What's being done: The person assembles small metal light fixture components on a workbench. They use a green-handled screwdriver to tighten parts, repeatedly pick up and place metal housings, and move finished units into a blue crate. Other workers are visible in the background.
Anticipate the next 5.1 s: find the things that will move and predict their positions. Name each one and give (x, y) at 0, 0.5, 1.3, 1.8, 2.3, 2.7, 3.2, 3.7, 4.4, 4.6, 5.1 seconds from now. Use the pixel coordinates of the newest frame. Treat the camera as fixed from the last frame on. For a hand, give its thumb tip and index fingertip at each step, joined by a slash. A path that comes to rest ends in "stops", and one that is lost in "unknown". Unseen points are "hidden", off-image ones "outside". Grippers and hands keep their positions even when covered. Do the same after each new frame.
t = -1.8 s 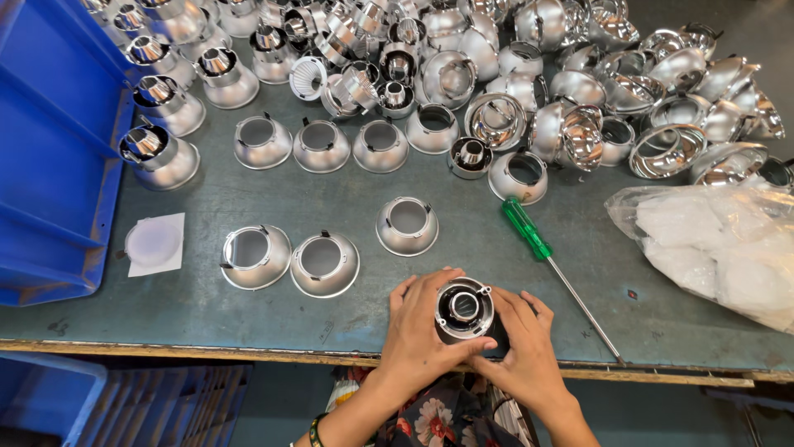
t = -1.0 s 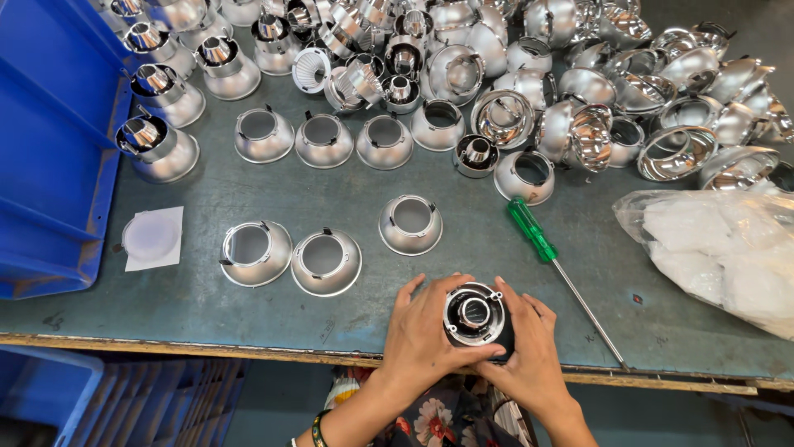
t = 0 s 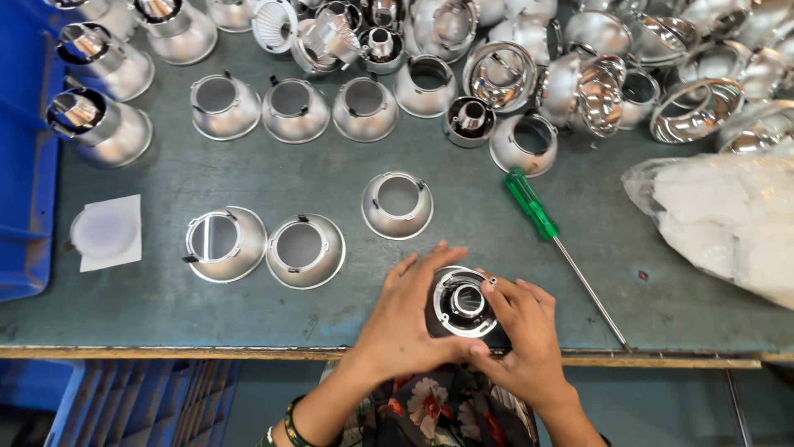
green-handled screwdriver: (552, 236) (552, 236) (552, 236) (548, 229) (553, 320) (553, 334) (559, 317) (563, 330) (567, 357) (622, 393) (553, 354)
housing with chrome reflector fitted: (466, 304) (462, 301) (462, 290) (465, 285) (479, 301) (476, 300) (474, 298) (455, 261) (468, 271) stops
left hand: (484, 358)/(461, 253) (485, 342)/(479, 272) (483, 324)/(473, 256) (488, 329)/(464, 243) (507, 338)/(464, 264) (508, 336)/(460, 264) (506, 336)/(462, 261) (484, 313)/(455, 220) (479, 315)/(461, 234) stops
right hand: (463, 344)/(488, 283) (470, 332)/(481, 282) (472, 331)/(491, 275) (576, 277)/(584, 267) (607, 400)/(596, 360) (604, 411)/(595, 374) (592, 387)/(589, 352) (601, 393)/(600, 360) (603, 416)/(600, 381) (614, 420)/(613, 391) (589, 415)/(585, 382)

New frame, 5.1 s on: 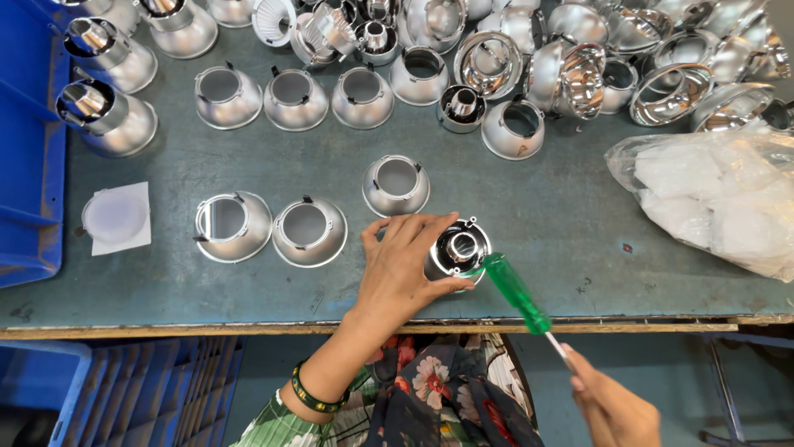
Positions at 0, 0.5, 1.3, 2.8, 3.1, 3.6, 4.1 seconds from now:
green-handled screwdriver: (546, 330) (556, 314) (532, 276) (547, 183) (547, 185) (542, 185) (539, 186)
housing with chrome reflector fitted: (460, 251) (457, 251) (454, 251) hidden (168, 77) stops
silver cone housing: (227, 97) (227, 97) (227, 97) (227, 97) (236, 108) (269, 189) (262, 186)
silver cone housing: (295, 99) (295, 99) (295, 99) (295, 99) (295, 99) (319, 138) (396, 175)
left hand: (472, 290)/(453, 214) (472, 292)/(434, 199) (469, 282)/(437, 210) (244, 75)/outside (250, 131)/(251, 74) (291, 184)/(301, 149) (382, 122)/(384, 76)
right hand: (582, 388)/(577, 357) (590, 372)/(584, 343) (568, 321)/(562, 293) (544, 248)/(531, 228) (540, 249)/(527, 227) (537, 249)/(524, 227) (533, 251)/(523, 226)

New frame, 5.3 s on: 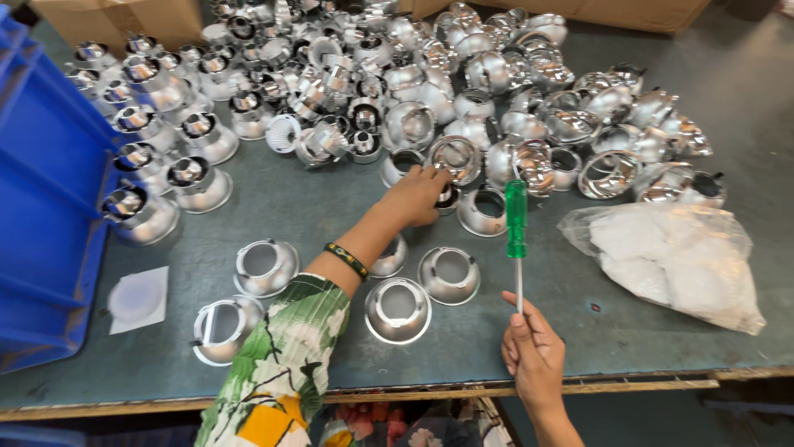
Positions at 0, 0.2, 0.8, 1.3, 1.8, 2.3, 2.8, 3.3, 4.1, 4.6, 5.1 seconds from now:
green-handled screwdriver: (517, 256) (512, 258) (516, 260) (468, 265) (475, 276) (462, 283) (440, 274) (423, 291) (599, 410) (512, 397) (507, 379)
chrome reflector insert: (444, 196) (439, 205) (416, 269) (409, 303) (428, 329) (428, 333) (430, 338) (424, 348) (441, 338) (436, 333) (433, 328)
silver cone housing: (398, 309) (398, 309) (398, 309) (398, 309) (409, 327) (402, 312) (416, 323) (415, 325) (420, 319) (423, 323) (424, 327)
left hand: (438, 213)/(458, 171) (439, 230)/(441, 176) (435, 303)/(427, 234) (428, 329)/(406, 274) (459, 369)/(423, 291) (453, 393)/(429, 295) (449, 373)/(429, 308) (446, 378)/(423, 308) (478, 375)/(430, 304) (469, 367)/(427, 301) (467, 364)/(422, 295)
right hand: (516, 316)/(506, 294) (512, 319)/(502, 296) (510, 321)/(504, 296) (473, 330)/(469, 306) (482, 342)/(476, 320) (478, 347)/(467, 324) (458, 337)/(450, 315) (455, 355)/(445, 325) (586, 444)/(591, 403) outside/(551, 429) outside/(535, 413)

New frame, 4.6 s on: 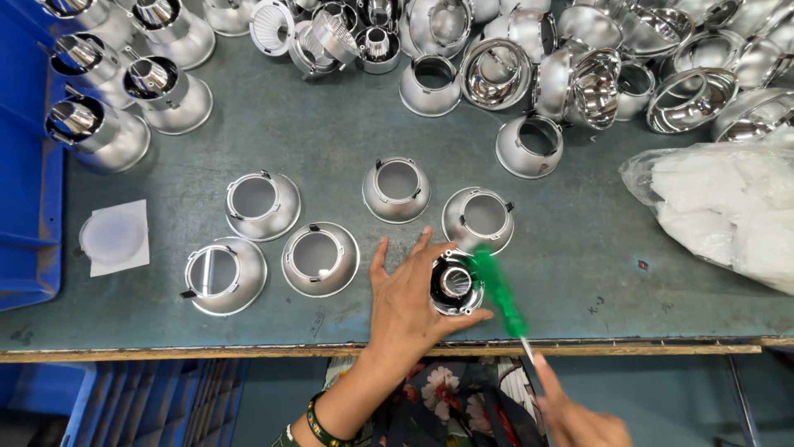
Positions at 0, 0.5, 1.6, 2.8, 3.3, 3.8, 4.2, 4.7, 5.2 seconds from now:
green-handled screwdriver: (521, 335) (518, 318) (543, 346) (569, 292) (516, 263) (520, 275) (546, 284) (503, 297) (524, 275)
chrome reflector insert: (455, 282) (453, 274) (464, 259) (462, 255) (462, 254) (449, 246) (440, 269) stops
silver cone housing: (457, 291) (455, 287) (460, 278) (456, 274) (461, 276) (445, 269) (444, 282) stops
left hand: (489, 317)/(447, 246) (486, 313)/(442, 238) (474, 300)/(442, 225) (467, 297)/(429, 219) (484, 312)/(433, 216) (460, 294)/(430, 209) (462, 307)/(434, 206) (464, 303)/(432, 202) (461, 299)/(436, 202)
right hand: (559, 402)/(558, 368) (542, 388)/(543, 351) (570, 396)/(570, 367) (587, 350)/(590, 314) (556, 325)/(553, 301) (558, 336)/(549, 314) (568, 343)/(567, 315) (570, 351)/(566, 327) (558, 337)/(556, 310)

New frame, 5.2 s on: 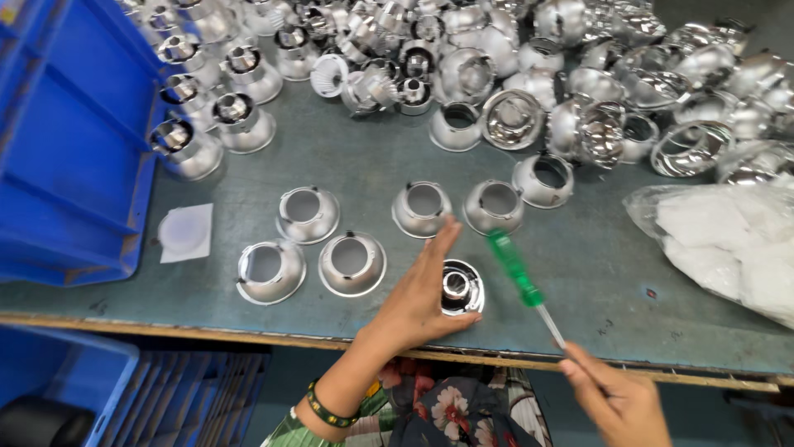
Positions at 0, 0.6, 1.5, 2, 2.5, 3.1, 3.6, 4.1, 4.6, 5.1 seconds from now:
green-handled screwdriver: (538, 304) (522, 243) (500, 274) (504, 263) (495, 263) (511, 256) (538, 255) (527, 304) (538, 247) (543, 236)
chrome reflector insert: (457, 287) (373, 163) (182, 13) hidden hidden (176, 39) stops
silver cone housing: (459, 298) (404, 188) (205, 34) hidden hidden (193, 63) stops
silver cone housing: (306, 214) (306, 214) (306, 214) (306, 214) (306, 214) (332, 222) (358, 223) stops
left hand: (475, 318)/(456, 224) (400, 192)/(380, 137) (206, 13)/outside unknown
right hand: (572, 368)/(570, 340) (545, 303)/(536, 282) (519, 320)/(523, 302) (521, 322)/(527, 301) (515, 321)/(519, 298) (525, 315)/(525, 293) (543, 318)/(542, 295) (532, 353)/(535, 333) (540, 307)/(539, 286) (544, 295)/(540, 275)

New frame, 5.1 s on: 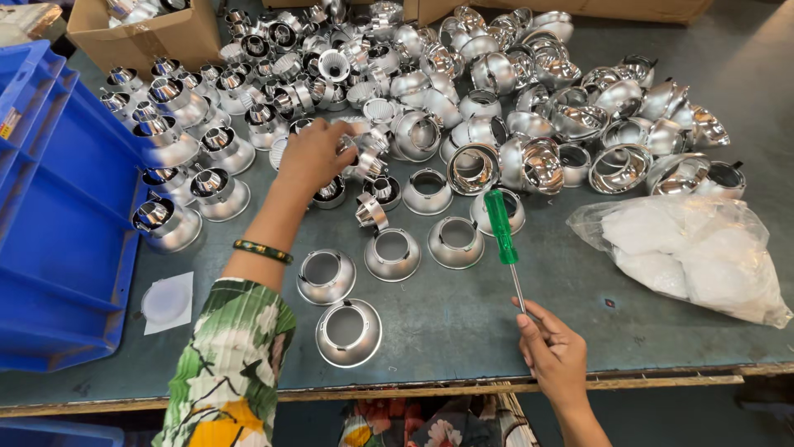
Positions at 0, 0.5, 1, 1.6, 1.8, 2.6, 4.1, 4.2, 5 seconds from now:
green-handled screwdriver: (511, 262) (510, 266) (511, 265) (507, 267) (508, 268) (548, 250) (309, 407) (350, 365) (527, 301)
silver cone housing: (392, 253) (392, 253) (392, 253) (441, 310) stops
chrome reflector insert: (344, 148) (382, 221) (364, 261) (405, 323) (395, 303) (370, 277) (300, 263) (299, 263) (386, 303)
left hand: (358, 151)/(351, 129) (376, 193)/(393, 202) (374, 238)/(384, 240) (423, 309)/(418, 302) (409, 290)/(412, 275) (352, 299)/(371, 252) (283, 279)/(300, 251) (270, 274)/(293, 253) (395, 337)/(390, 273)
right hand: (521, 319)/(516, 300) (521, 322)/(518, 303) (521, 322)/(517, 302) (518, 325)/(513, 305) (519, 325)/(514, 306) (570, 299)/(541, 286) outside outside/(361, 438) (517, 369)/(500, 352)

